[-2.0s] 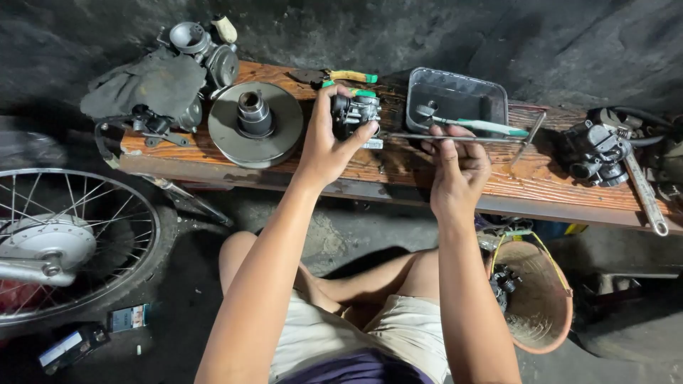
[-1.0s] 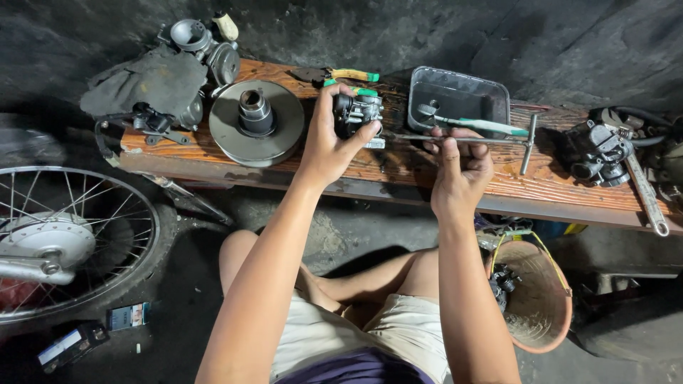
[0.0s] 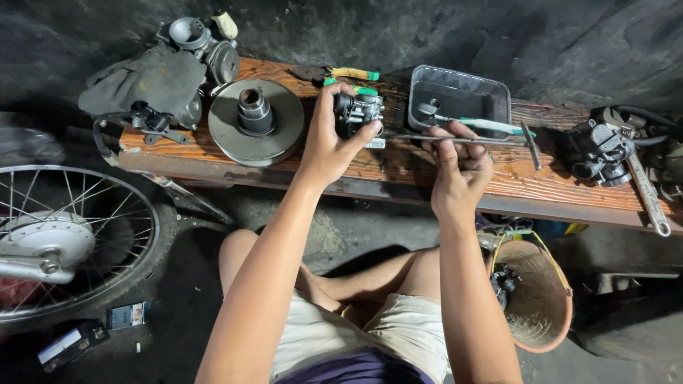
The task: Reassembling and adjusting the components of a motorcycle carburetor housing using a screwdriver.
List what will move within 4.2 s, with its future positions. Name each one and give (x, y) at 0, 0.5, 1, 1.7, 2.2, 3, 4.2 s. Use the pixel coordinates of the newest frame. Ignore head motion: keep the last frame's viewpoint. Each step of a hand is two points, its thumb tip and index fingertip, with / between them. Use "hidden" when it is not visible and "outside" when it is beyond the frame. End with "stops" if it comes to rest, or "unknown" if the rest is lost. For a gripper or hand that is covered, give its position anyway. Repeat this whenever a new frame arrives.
right hand: (445, 140)/(453, 125) (456, 139)/(454, 130) (460, 140)/(464, 139) (460, 137)/(459, 132) (458, 140)/(464, 132) (459, 141)/(460, 135) (461, 142)/(463, 139)

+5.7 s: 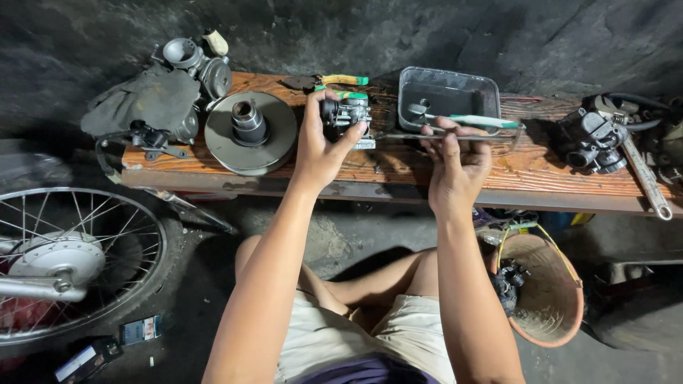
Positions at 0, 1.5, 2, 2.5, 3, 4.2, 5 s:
metal T-handle wrench: (450, 137) (448, 139) (448, 135) (456, 113) (334, 55) (345, 78) (345, 78)
left hand: (368, 127)/(341, 101) (365, 125)/(339, 101) (364, 124)/(338, 102) (364, 122)/(337, 101) (355, 121)/(333, 99) (380, 136)/(349, 100) (376, 135)/(348, 102)
right hand: (452, 134)/(459, 131) (448, 141)/(454, 136) (447, 138)/(449, 125) (444, 110)/(446, 96) (356, 69)/(350, 67) (383, 142)/(383, 150) (383, 141)/(383, 146)

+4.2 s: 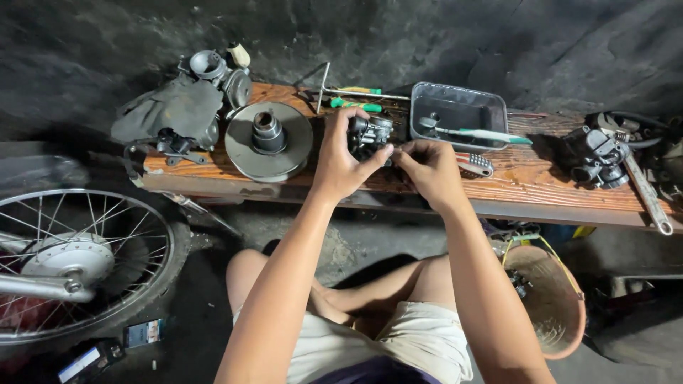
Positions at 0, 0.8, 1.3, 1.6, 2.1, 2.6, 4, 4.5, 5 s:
silver carburetor with black cap: (370, 137) (369, 137) (369, 137) (368, 137) (365, 135) (355, 133) (346, 149) (352, 149) (352, 144)
left hand: (394, 149)/(365, 115) (390, 148)/(364, 116) (389, 148)/(363, 115) (389, 148)/(362, 115) (386, 144)/(360, 114) (363, 131)/(344, 109) (332, 151)/(328, 123) (351, 146)/(342, 123) (352, 145)/(341, 121)
right hand: (395, 154)/(394, 161) (395, 153)/(395, 158) (397, 154)/(397, 159) (394, 150)/(395, 155) (402, 147)/(401, 154) (403, 147)/(403, 140) (373, 109)/(369, 110) (380, 92)/(381, 101) (369, 106)/(373, 97)

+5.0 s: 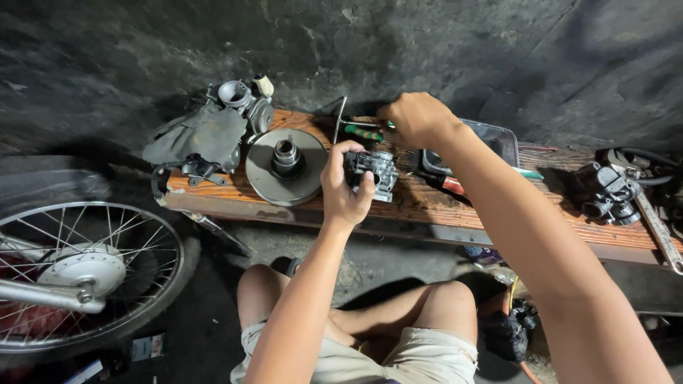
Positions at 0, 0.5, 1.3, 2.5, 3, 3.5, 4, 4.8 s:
thin metal pick: hidden hidden (442, 185) (429, 188) (434, 182) (432, 188) (432, 188) (439, 187)
left hand: (370, 174)/(361, 151) (370, 167)/(358, 145) (387, 171)/(369, 148) stops
right hand: (385, 135)/(389, 126) (427, 130)/(431, 130) (416, 185)/(424, 183) (406, 185)/(402, 182) (424, 180)/(419, 180) (410, 185)/(407, 182) (408, 185)/(404, 183) (422, 184)/(415, 192)

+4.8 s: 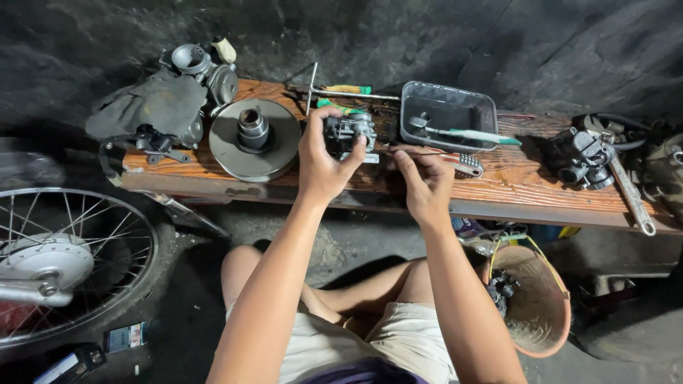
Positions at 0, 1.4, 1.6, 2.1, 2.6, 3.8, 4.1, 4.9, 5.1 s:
right hand: (398, 152)/(391, 161) (389, 154)/(385, 150) (389, 155)/(384, 154) (402, 147)/(397, 164) (396, 151)/(395, 171) (386, 154)/(383, 152) stops

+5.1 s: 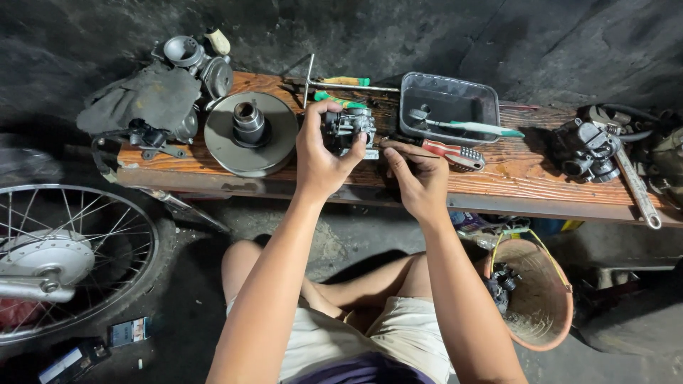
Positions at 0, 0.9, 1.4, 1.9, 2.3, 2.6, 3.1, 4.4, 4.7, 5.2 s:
silver carburetor with black cap: (349, 131) (349, 132) (349, 130) (350, 132) (351, 132) (351, 132) (351, 132) (352, 122) (350, 121) (322, 118)
thin metal pick: (410, 153) (410, 153) (418, 151) (420, 150) (415, 153) (418, 151) (414, 153) hidden hidden (398, 142)
left hand: (362, 135)/(337, 108) (364, 136)/(338, 110) (360, 132)/(335, 107) (363, 135)/(337, 111) (366, 136)/(340, 110) (367, 136)/(340, 110) (368, 137)/(341, 109) (348, 117)/(343, 97) (333, 112)/(333, 94) (290, 123)/(287, 106)
right hand: (385, 149)/(381, 148) (386, 149)/(380, 144) (395, 148)/(389, 152) (399, 145)/(394, 157) (392, 149)/(389, 148) (400, 147)/(393, 148) (391, 150)/(385, 150) (377, 154)/(378, 139) (387, 151)/(385, 133) (395, 147)/(393, 139)

